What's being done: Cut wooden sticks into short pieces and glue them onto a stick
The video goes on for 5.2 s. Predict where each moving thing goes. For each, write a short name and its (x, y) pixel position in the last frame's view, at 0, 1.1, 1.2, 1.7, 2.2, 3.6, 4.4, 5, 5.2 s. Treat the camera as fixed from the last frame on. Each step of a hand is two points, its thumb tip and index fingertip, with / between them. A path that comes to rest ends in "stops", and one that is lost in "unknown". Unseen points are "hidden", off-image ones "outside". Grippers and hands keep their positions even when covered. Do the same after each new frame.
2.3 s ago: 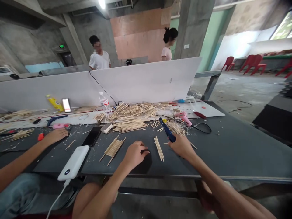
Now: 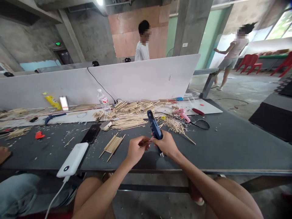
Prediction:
blue cutting pliers: (155, 128) (170, 122) (165, 125) (154, 132) (160, 132) (159, 129) (152, 133) (152, 142) (152, 142)
short wooden stick: (150, 141) (163, 135) (160, 137) (152, 144) (155, 144) (153, 141) (141, 133) (143, 133) (143, 134)
left hand: (151, 141)/(151, 142) (147, 146)/(149, 146) (146, 143)/(148, 143) (154, 147)/(153, 146) (158, 145)/(157, 145) (154, 140)/(154, 143) (141, 134)/(140, 133) (143, 135)/(138, 134) (143, 136)/(138, 135)
right hand: (153, 138)/(153, 136) (167, 133)/(167, 131) (163, 135)/(163, 132) (156, 142)/(153, 139) (158, 142)/(157, 140) (156, 139)/(155, 136) (151, 143)/(151, 141) (154, 152)/(152, 148) (154, 151)/(153, 149)

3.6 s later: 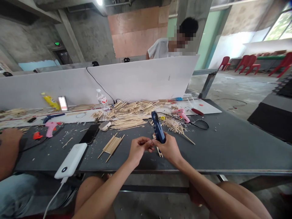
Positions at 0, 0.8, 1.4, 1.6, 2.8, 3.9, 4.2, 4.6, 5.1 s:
blue cutting pliers: (158, 129) (152, 133) (151, 142) (151, 143) stops
short wooden stick: (152, 142) (140, 134) (142, 134) (142, 135) (142, 135) (141, 135) stops
left hand: (153, 141)/(153, 143) (140, 134)/(140, 133) (142, 135)/(137, 134) (142, 136)/(137, 136) (141, 139)/(141, 137) (140, 136)/(140, 137) stops
right hand: (155, 139)/(155, 136) (150, 143)/(150, 141) (153, 152)/(152, 149) (153, 152)/(152, 149) (154, 152)/(153, 150) (151, 152)/(152, 152) (150, 153)/(152, 153) (150, 152)/(152, 152) (151, 152)/(152, 151)

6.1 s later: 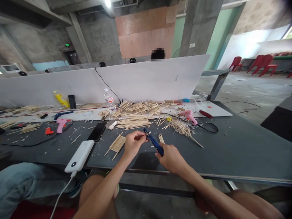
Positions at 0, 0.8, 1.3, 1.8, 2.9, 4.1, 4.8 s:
blue cutting pliers: (155, 143) (161, 141) (156, 144) (155, 143) (156, 143) (195, 129) (172, 131)
left hand: (147, 136)/(146, 136) (151, 136)/(152, 139) (147, 137)/(148, 143) (145, 134)/(145, 141) (147, 138)/(146, 146) (131, 135)/(133, 134) (148, 140)/(152, 142)
right hand: (158, 153)/(158, 152) (164, 151)/(164, 151) (159, 154)/(159, 150) (156, 152)/(156, 150) (157, 155)/(159, 156) (192, 138)/(198, 142) (170, 139)/(171, 139)

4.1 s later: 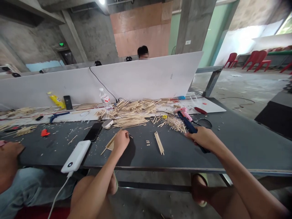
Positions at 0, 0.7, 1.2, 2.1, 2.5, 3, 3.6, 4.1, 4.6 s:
blue cutting pliers: (189, 125) (167, 128) (159, 129) (186, 113) (194, 118) (195, 118) (179, 118) (157, 120) (154, 118)
left hand: (127, 133)/(129, 133) (144, 138)/(147, 140) (155, 142)/(157, 143) (126, 127)/(129, 126) (130, 126)/(133, 124) (134, 126)/(138, 125) (146, 131)/(151, 128) (138, 132)/(142, 130) (144, 143)/(147, 139)
right hand: (186, 134)/(192, 138) (165, 136)/(166, 136) (158, 141)/(159, 139) (181, 120)/(184, 121) (189, 125)/(190, 126) (189, 125)/(190, 125) (178, 127)/(178, 126) (163, 127)/(160, 122) (159, 123)/(158, 119)

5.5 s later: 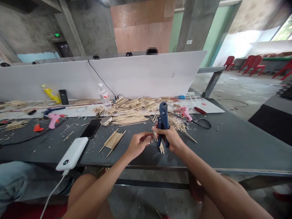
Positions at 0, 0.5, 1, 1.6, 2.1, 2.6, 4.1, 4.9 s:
blue cutting pliers: (163, 120) (162, 119) (163, 119) (170, 119) (173, 117) (174, 118) (173, 119) (162, 123)
left hand: (151, 136)/(154, 136) (152, 136)/(151, 139) (150, 134)/(152, 136) (137, 126)/(139, 125) (124, 123)/(125, 124) unknown
right hand: (154, 128)/(157, 125) (153, 128)/(155, 126) (156, 128)/(157, 126) (164, 128)/(165, 125) (167, 126)/(167, 125) (167, 127)/(168, 126) (166, 128)/(168, 126) (156, 132)/(157, 130)

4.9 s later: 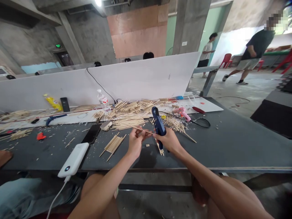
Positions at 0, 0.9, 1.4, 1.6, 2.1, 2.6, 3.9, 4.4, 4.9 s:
blue cutting pliers: (159, 125) (163, 124) (159, 128) (158, 127) (158, 127) (156, 127) (167, 120) (167, 124) (159, 125)
long wooden stick: (143, 130) (143, 125) (141, 125) (142, 125) (142, 126) (140, 125) (150, 132) (155, 134) (151, 138)
left hand: (147, 130)/(143, 129) (137, 131)/(141, 129) (136, 130)/(140, 127) (136, 130)/(140, 127) (136, 131)/(140, 128) (135, 131)/(138, 127) (140, 136)/(144, 136) (147, 138)/(150, 140) (143, 136)/(147, 136)
right hand: (153, 134)/(155, 132) (160, 133)/(160, 131) (159, 136)/(159, 136) (159, 136)/(160, 137) (159, 135)/(159, 136) (158, 135)/(158, 135) (160, 126)/(161, 126) (163, 131)/(161, 127) (156, 137)/(157, 134)

